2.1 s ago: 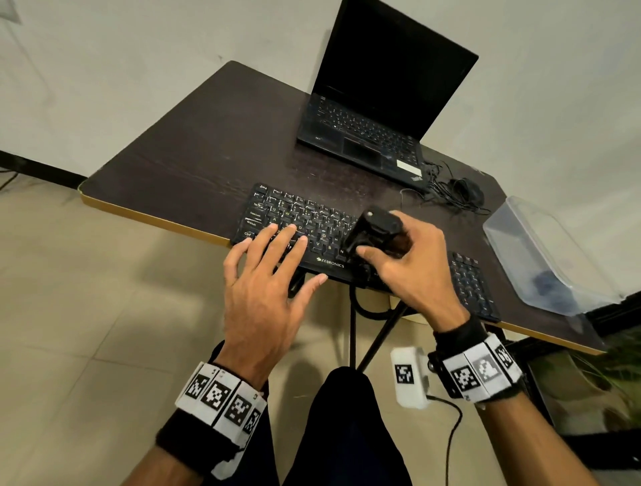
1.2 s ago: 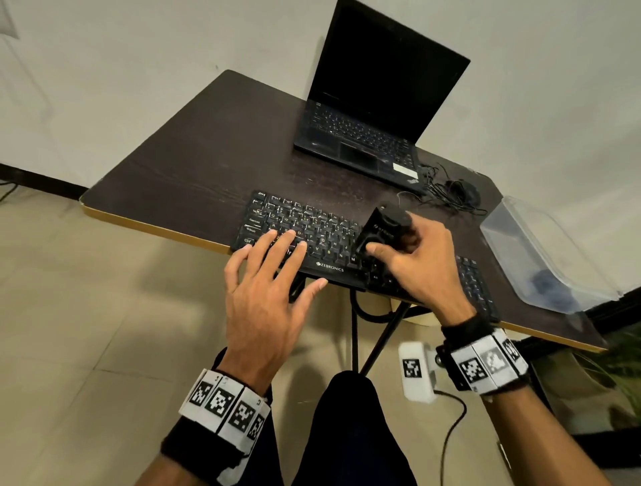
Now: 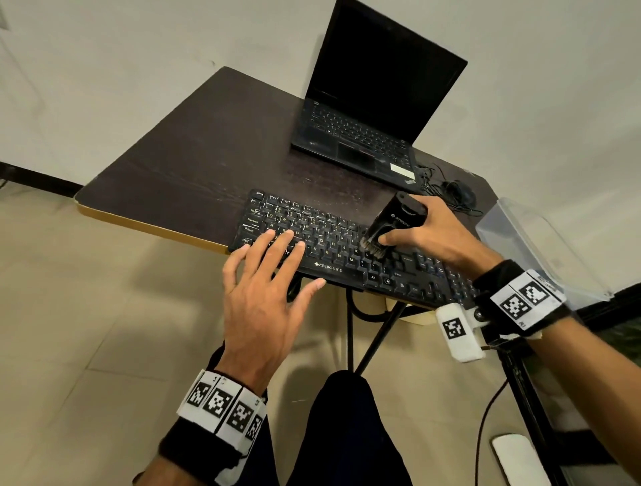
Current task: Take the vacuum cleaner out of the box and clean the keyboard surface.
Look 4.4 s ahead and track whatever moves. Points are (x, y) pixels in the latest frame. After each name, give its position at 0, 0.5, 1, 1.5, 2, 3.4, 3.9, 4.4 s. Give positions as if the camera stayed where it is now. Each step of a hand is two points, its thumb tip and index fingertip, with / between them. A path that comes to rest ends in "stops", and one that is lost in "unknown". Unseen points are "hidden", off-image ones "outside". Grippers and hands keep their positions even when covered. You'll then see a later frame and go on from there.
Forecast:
small black handheld vacuum cleaner: (396, 220) (383, 212) (359, 227) (356, 222) (359, 205) (341, 217) (361, 198) (384, 214)
right hand: (382, 241)/(387, 226) (369, 233)/(376, 215) (346, 251)/(351, 232) (342, 246)/(335, 223) (342, 231)/(341, 207) (328, 243)/(325, 225) (345, 222)/(347, 203) (367, 238)/(366, 218)

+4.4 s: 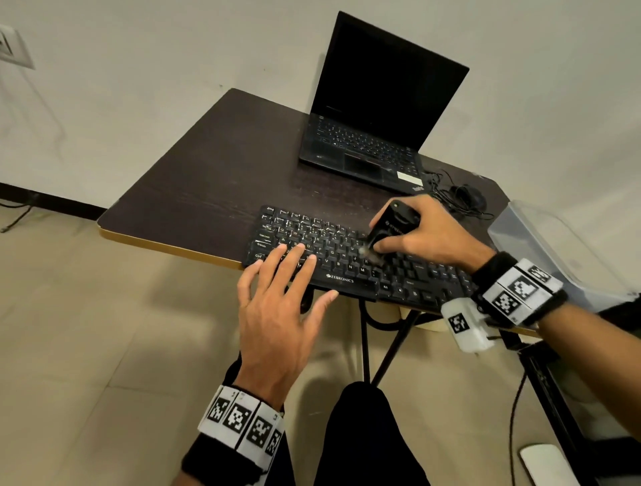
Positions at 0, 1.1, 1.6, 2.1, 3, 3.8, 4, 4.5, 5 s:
small black handheld vacuum cleaner: (393, 223) (367, 206) (360, 214) (360, 204) (348, 200) (346, 194) (343, 195) (332, 196) (354, 194)
right hand: (376, 247)/(375, 228) (355, 230)/(355, 214) (351, 237)/(348, 220) (348, 228)/(350, 211) (337, 225)/(344, 212) (334, 214)/(343, 205) (330, 221)/(337, 211) (321, 220)/(328, 209) (345, 212)/(355, 204)

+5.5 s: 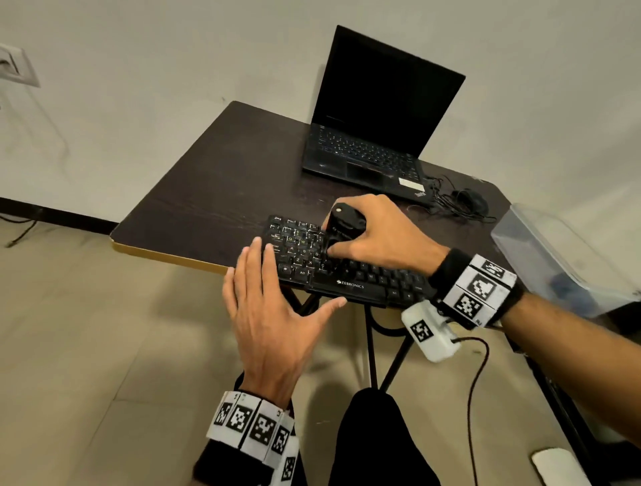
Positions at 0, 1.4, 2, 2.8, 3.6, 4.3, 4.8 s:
small black handheld vacuum cleaner: (343, 227) (349, 228) (335, 233) (332, 230) (318, 252) (303, 253) (296, 230)
left hand: (341, 297)/(268, 248) (336, 294)/(262, 246) (337, 295)/(262, 245) (337, 294)/(262, 246) (335, 294)/(257, 251) (333, 294)/(257, 249) (330, 291)/(260, 250)
right hand: (331, 249)/(334, 236) (335, 252)/(331, 233) (324, 258)/(319, 242) (317, 254)/(316, 237) (309, 272)/(305, 256) (293, 276)/(285, 258) (286, 251)/(283, 235)

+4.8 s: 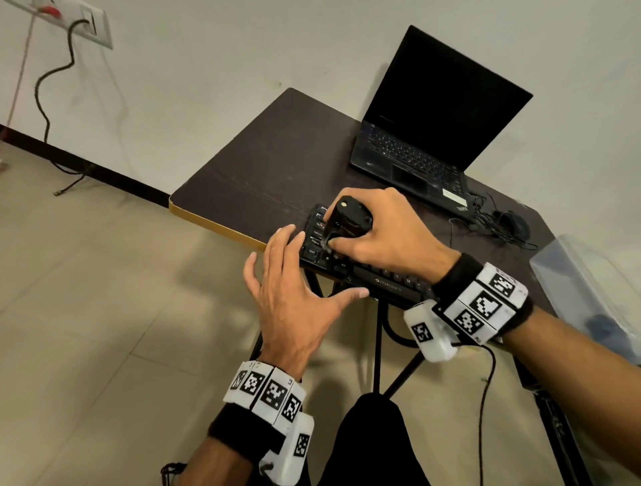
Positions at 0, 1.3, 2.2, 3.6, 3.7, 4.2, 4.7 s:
small black handheld vacuum cleaner: (347, 222) (335, 200) (332, 191) (329, 179) (325, 180) (333, 173) (346, 185)
left hand: (369, 288)/(305, 236) (370, 290)/(302, 238) (371, 291)/(292, 229) (368, 290)/(304, 236) stops
right hand: (333, 241)/(333, 226) (322, 222)/(323, 209) (320, 218)/(325, 204) (317, 204)/(321, 192) (316, 205)/(321, 193) (320, 198)/(326, 186) (333, 209)/(333, 196)

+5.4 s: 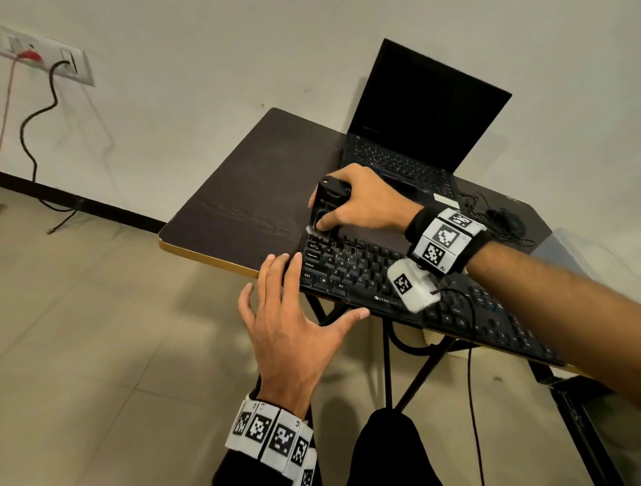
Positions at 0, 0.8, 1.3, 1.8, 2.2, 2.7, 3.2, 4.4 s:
small black handheld vacuum cleaner: (330, 200) (359, 218) (372, 210) (378, 227) (370, 210) (347, 210) (350, 198) (343, 210)
right hand: (319, 226)/(315, 209) (346, 243)/(346, 227) (358, 233)/(361, 218) (361, 252)/(364, 237) (356, 234)/(360, 220) (337, 235)/(339, 222) (340, 222)/(344, 211) (337, 231)/(330, 216)

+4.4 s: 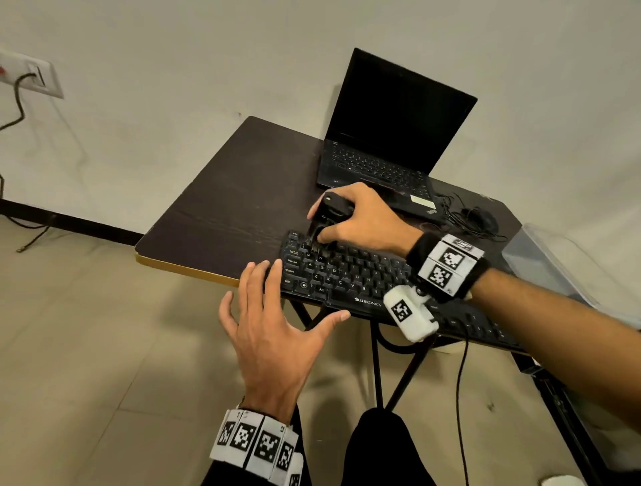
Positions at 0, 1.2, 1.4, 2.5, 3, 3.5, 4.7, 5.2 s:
small black handheld vacuum cleaner: (330, 215) (334, 204) (317, 204) (409, 235) (393, 232) (450, 251) (407, 250) (399, 251)
right hand: (324, 236)/(317, 222) (325, 225)/(322, 213) (309, 226)/(306, 214) (398, 255)/(392, 239) (384, 254)/(377, 238) (435, 270)/(430, 252) (392, 273)/(386, 254) (391, 273)/(383, 257)

